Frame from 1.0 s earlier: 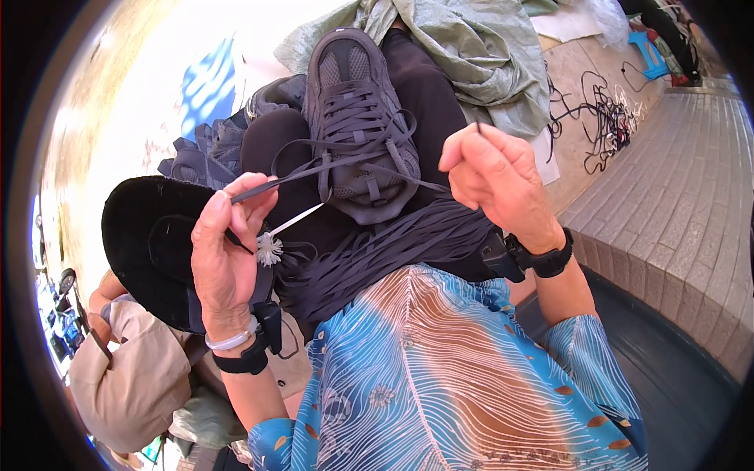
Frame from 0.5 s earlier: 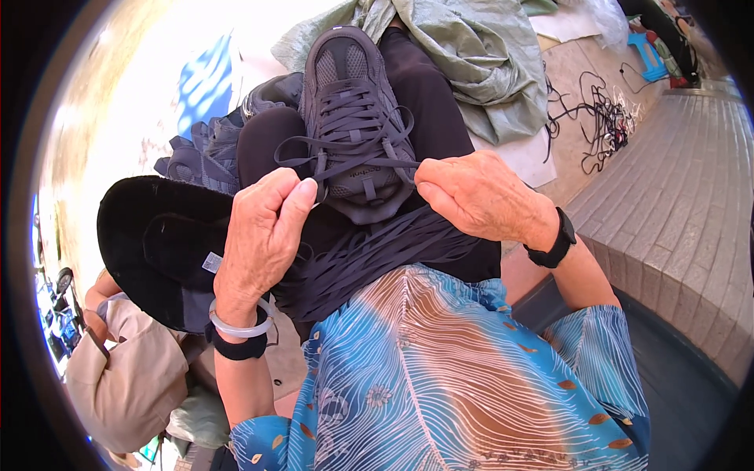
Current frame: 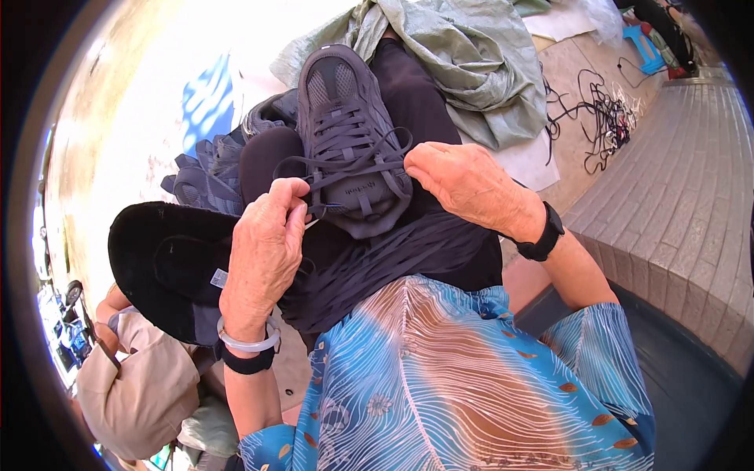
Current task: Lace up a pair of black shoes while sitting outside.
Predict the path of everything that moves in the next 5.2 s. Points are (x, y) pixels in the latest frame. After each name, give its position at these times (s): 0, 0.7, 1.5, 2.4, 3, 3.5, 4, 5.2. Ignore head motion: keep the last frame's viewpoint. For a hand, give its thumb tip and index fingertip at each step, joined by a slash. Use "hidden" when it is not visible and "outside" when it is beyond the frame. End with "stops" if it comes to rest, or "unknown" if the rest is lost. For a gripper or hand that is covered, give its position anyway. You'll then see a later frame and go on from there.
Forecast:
black sneaker: (350, 141) (343, 143) (343, 141) (328, 145) (332, 137) (332, 126) (320, 130) (345, 130)
black shoelace: (351, 159) (348, 161) (350, 158) (343, 154) (347, 158) (350, 150) (343, 146) hidden
left hand: (301, 204)/(300, 191) (297, 204)/(291, 201) (299, 188)/(293, 187) (308, 179)/(301, 175) (306, 194)/(299, 182) (321, 197)/(313, 181) (329, 193)/(316, 177) (295, 202)/(297, 212)
right hand: (412, 172)/(423, 168) (400, 167)/(411, 164) (395, 188)/(407, 173) (396, 187)/(390, 176) (351, 219)/(351, 210) (338, 196)/(339, 186) (351, 185)/(357, 180) (401, 115)/(411, 81)

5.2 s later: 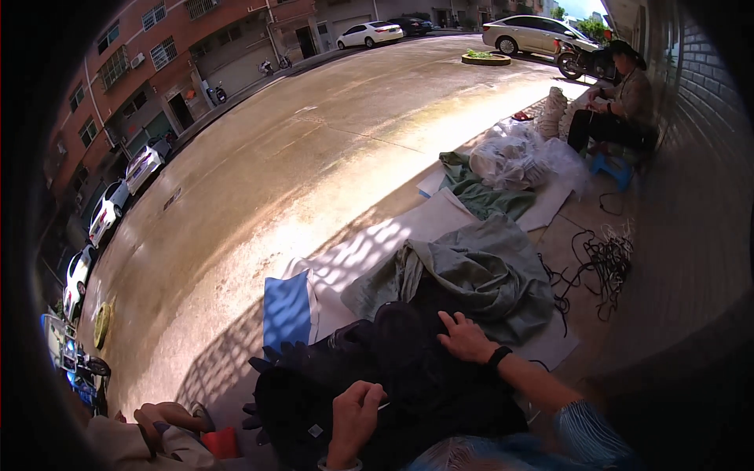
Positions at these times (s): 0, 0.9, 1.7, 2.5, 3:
black sneaker: (406, 351) (405, 357) (408, 359) (411, 359) (404, 370)
left hand: (380, 387)/(380, 394) (391, 367)/(374, 354) (390, 366)/(372, 354) (391, 369)/(373, 358) (392, 377)/(374, 363)
right hand: (440, 338)/(443, 313) (431, 349)/(436, 317) (453, 354)/(460, 310) (435, 357)/(451, 316) (444, 357)/(435, 321)

